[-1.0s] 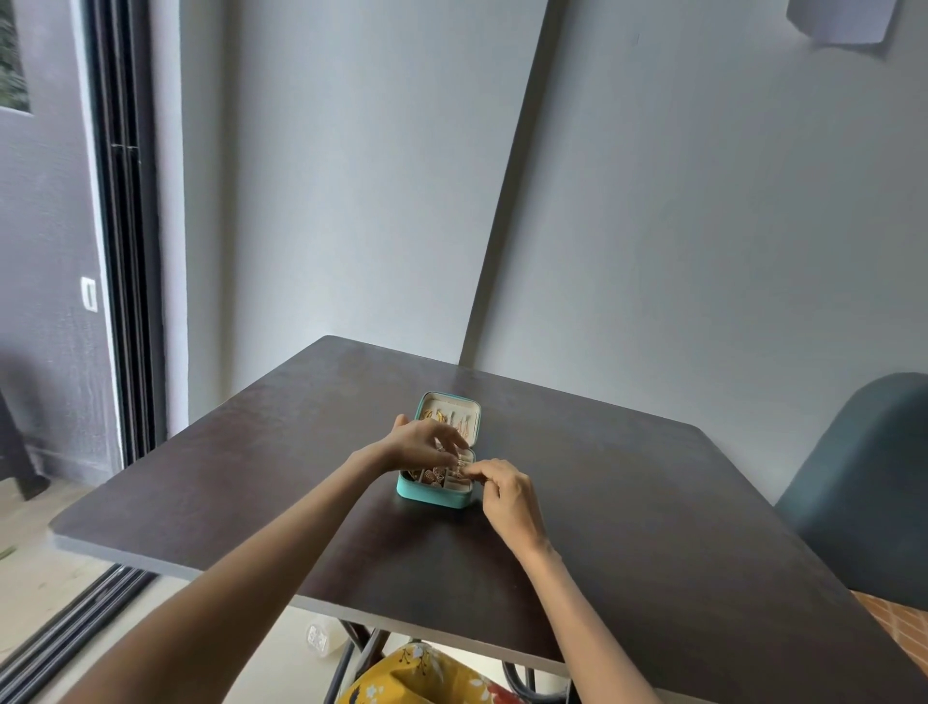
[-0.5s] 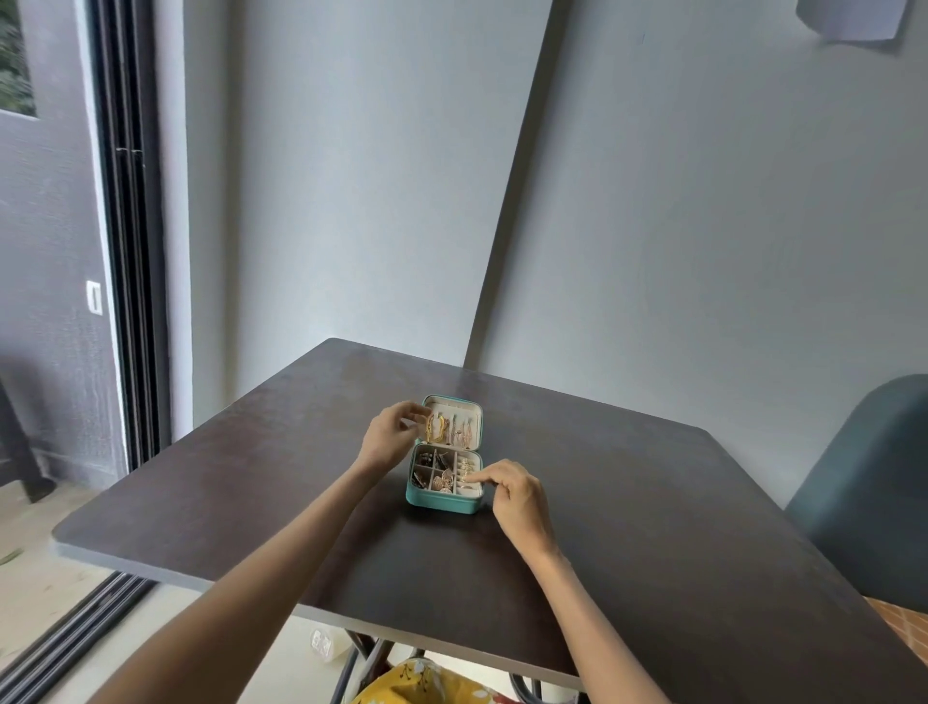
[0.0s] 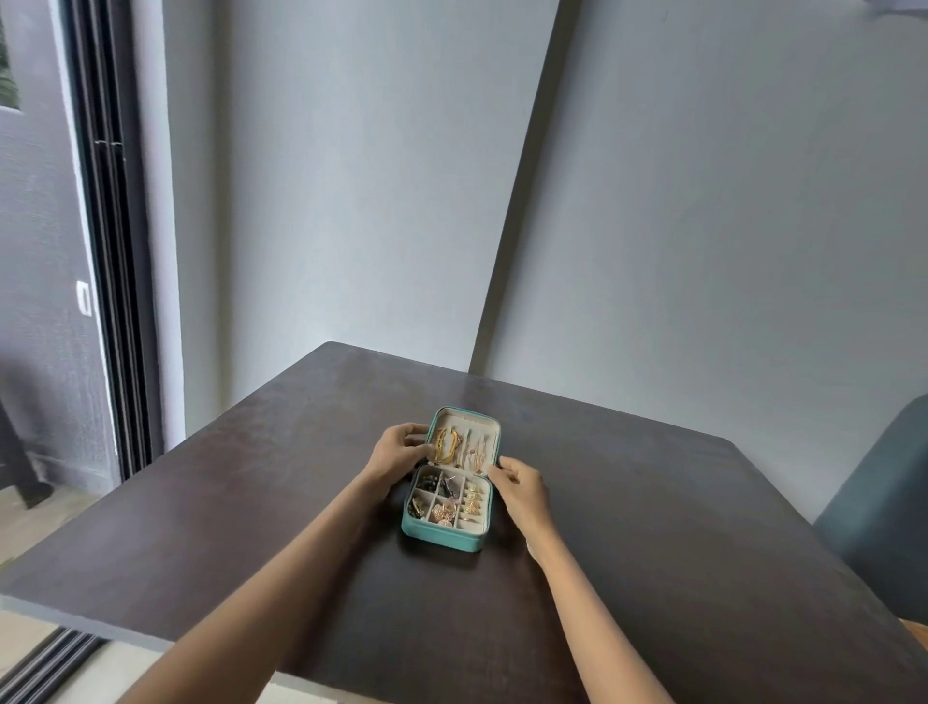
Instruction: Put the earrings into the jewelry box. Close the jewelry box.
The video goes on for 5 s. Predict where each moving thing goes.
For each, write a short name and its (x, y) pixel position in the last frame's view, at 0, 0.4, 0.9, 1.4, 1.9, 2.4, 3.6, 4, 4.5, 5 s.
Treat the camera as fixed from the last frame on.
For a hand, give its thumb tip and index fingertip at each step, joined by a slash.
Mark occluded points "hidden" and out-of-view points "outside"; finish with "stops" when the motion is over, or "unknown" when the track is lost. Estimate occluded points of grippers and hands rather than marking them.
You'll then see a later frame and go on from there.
turquoise jewelry box: (451, 491) (492, 480) (499, 481) (501, 491) (506, 504) (511, 505) (522, 459) (525, 458) (527, 452) (526, 446)
left hand: (431, 453)/(430, 436) (461, 448)/(463, 424) (461, 459)/(467, 433) (460, 471)/(464, 449) (461, 490)/(471, 465) (496, 543)/(486, 456) (467, 455)/(495, 446) (480, 449)/(486, 446) (489, 469)/(486, 473) (516, 475)/(512, 473)
right hand: (490, 469)/(485, 461) (511, 455)/(507, 444) (520, 464)/(523, 442) (523, 474)/(530, 453) (541, 488)/(531, 467) (551, 488)/(532, 467) (507, 497)/(540, 451) (515, 496)/(542, 447) (507, 488)/(543, 446) (511, 498)/(530, 452)

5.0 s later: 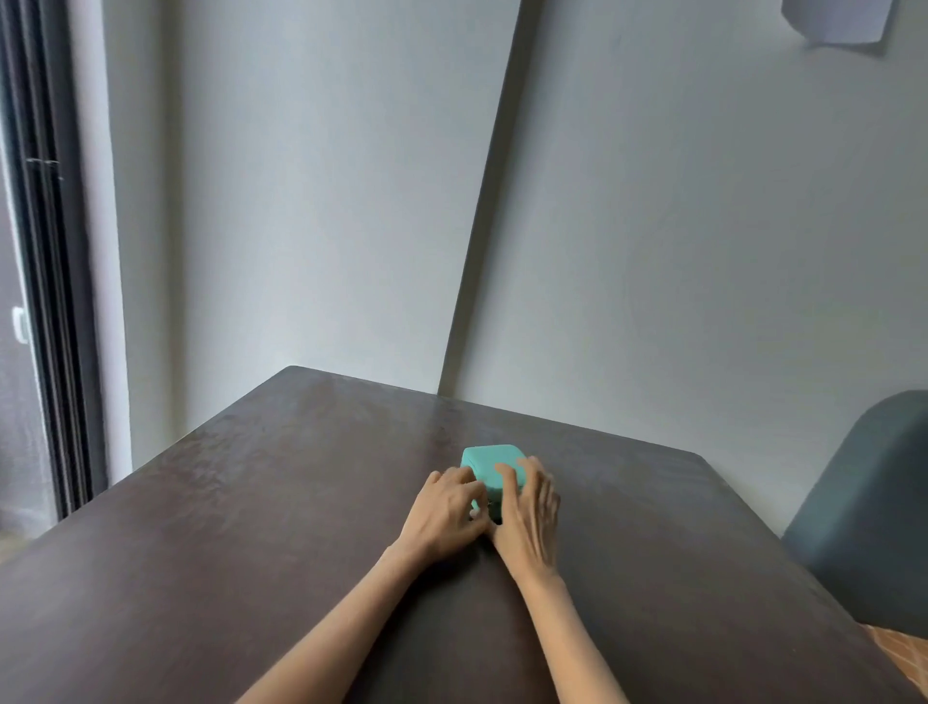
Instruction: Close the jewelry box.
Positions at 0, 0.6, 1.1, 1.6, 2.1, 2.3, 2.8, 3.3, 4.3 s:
turquoise jewelry box: (493, 475) (502, 475) (501, 476) (474, 477) (475, 472) (474, 469) (473, 467) (453, 429) (427, 391)
left hand: (483, 505)/(480, 502) (495, 509)/(499, 464) (498, 492)/(490, 481) (499, 481)/(485, 479) (507, 481)/(490, 477) (508, 483)/(491, 477) (490, 470)/(456, 427) (440, 452)/(445, 415) (430, 411)/(428, 405)
right hand: (479, 530)/(499, 479) (502, 504)/(501, 485) (550, 493)/(540, 492) (517, 499)/(522, 504) (507, 454)/(510, 459) (505, 453)/(501, 457) (475, 480)/(493, 468) (450, 458)/(464, 421) (455, 420)/(449, 399)

